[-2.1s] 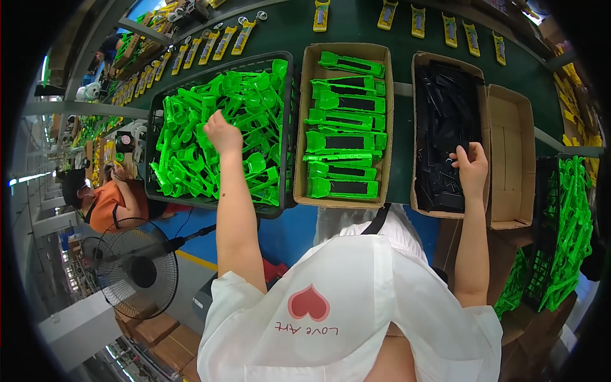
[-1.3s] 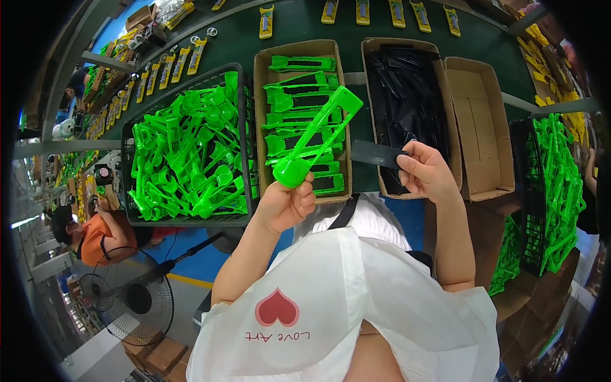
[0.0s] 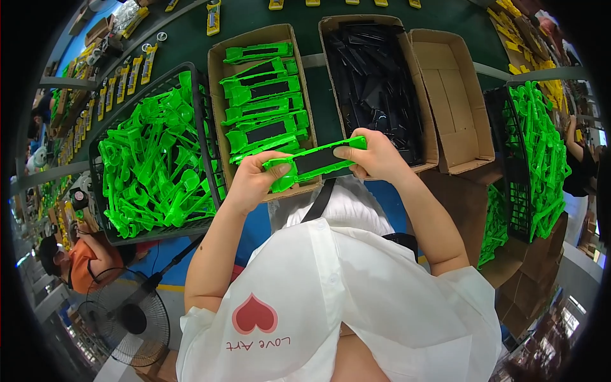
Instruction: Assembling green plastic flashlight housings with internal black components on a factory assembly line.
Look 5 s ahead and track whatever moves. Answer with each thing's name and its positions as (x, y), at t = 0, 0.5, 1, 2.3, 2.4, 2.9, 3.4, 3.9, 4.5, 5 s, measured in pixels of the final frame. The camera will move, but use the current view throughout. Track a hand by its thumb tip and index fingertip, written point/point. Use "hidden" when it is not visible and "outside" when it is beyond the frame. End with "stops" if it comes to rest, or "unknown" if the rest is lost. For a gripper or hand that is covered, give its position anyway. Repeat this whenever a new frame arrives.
green plastic flashlight housing: (315, 161) (312, 151) (259, 56) (258, 47) stops
black rectangular panel: (321, 159) (321, 150) (264, 57) (262, 46) stops
green plastic flashlight housing: hidden hidden hidden hidden hidden (139, 140) (301, 97) (325, 105) (299, 151) (303, 150)
black rectangular panel: hidden hidden hidden hidden hidden (344, 120) (324, 130) (330, 131) (315, 148) (314, 147)
left hand: (288, 166)/(294, 160) (307, 155)/(300, 149) (260, 74)/(254, 58) (174, 103)/(167, 95) (169, 107)/(163, 94) (150, 164)/(151, 154) (281, 125)/(283, 115) (290, 133)/(297, 115) (280, 154)/(282, 148) (284, 155)/(286, 150)
right hand: (335, 155)/(352, 151) (316, 159)/(330, 138) (385, 159)/(387, 158) (362, 132)/(373, 127) (368, 133)/(379, 128) (347, 124)/(349, 133) (314, 131)/(313, 141) (331, 127)/(326, 134) (332, 145)/(343, 157) (326, 142)/(343, 144)

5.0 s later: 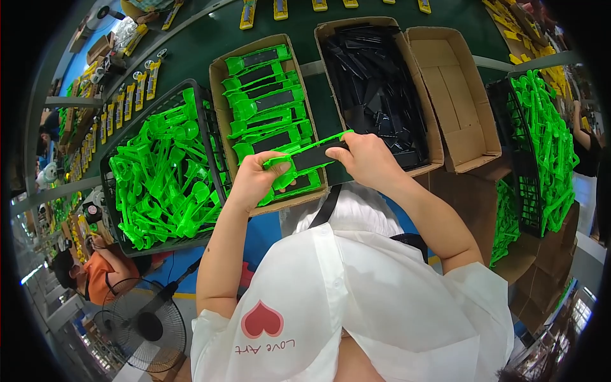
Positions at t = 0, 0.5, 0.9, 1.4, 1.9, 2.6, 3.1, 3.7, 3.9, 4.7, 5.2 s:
green plastic flashlight housing: (307, 159) (312, 156) (314, 156) (257, 65) stops
black rectangular panel: (318, 156) (321, 152) (321, 156) (261, 66) (255, 62) stops
green plastic flashlight housing: hidden hidden hidden hidden hidden hidden (197, 115) (262, 108) (314, 109) (319, 163) (318, 155)
black rectangular panel: hidden hidden hidden hidden hidden hidden hidden (352, 148) (344, 147) (330, 161) (327, 151)
left hand: (290, 165)/(292, 159) (293, 162)/(295, 157) (311, 167)/(297, 164) (255, 87)/(254, 68) (235, 115)/(228, 97) (193, 158)/(190, 176) (199, 145)/(193, 136) (247, 142)/(271, 139) (311, 144)/(309, 129) (296, 162)/(300, 156) (299, 160)/(301, 155)
right hand: (330, 149)/(348, 150) (333, 147)/(359, 135) (328, 154)/(346, 150) (350, 158)/(352, 151) (386, 126)/(392, 126) (404, 144)/(410, 146) (406, 145)/(408, 140) (359, 156)/(365, 156) (345, 157)/(348, 158) (350, 157)/(353, 165) (341, 146)/(357, 144)

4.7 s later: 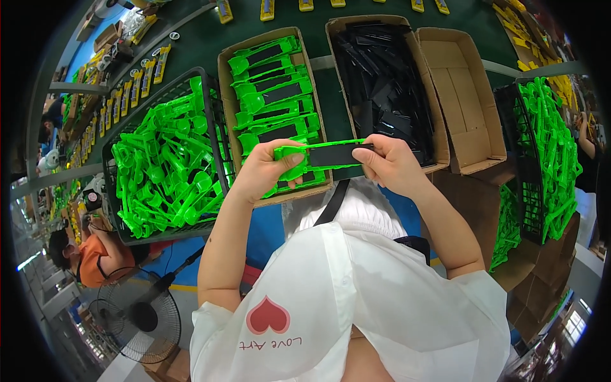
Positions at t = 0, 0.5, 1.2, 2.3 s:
green plastic flashlight housing: (325, 157) (324, 149) (330, 149) (262, 59)
black rectangular panel: (336, 155) (334, 146) (336, 147) (265, 59)
left hand: (302, 154)/(306, 149) (305, 153)/(307, 148) (305, 155)/(309, 149) (258, 75)/(258, 57)
right hand: (356, 151)/(359, 160) (348, 141)/(364, 140) (357, 137)/(378, 132) (397, 136)/(401, 131)

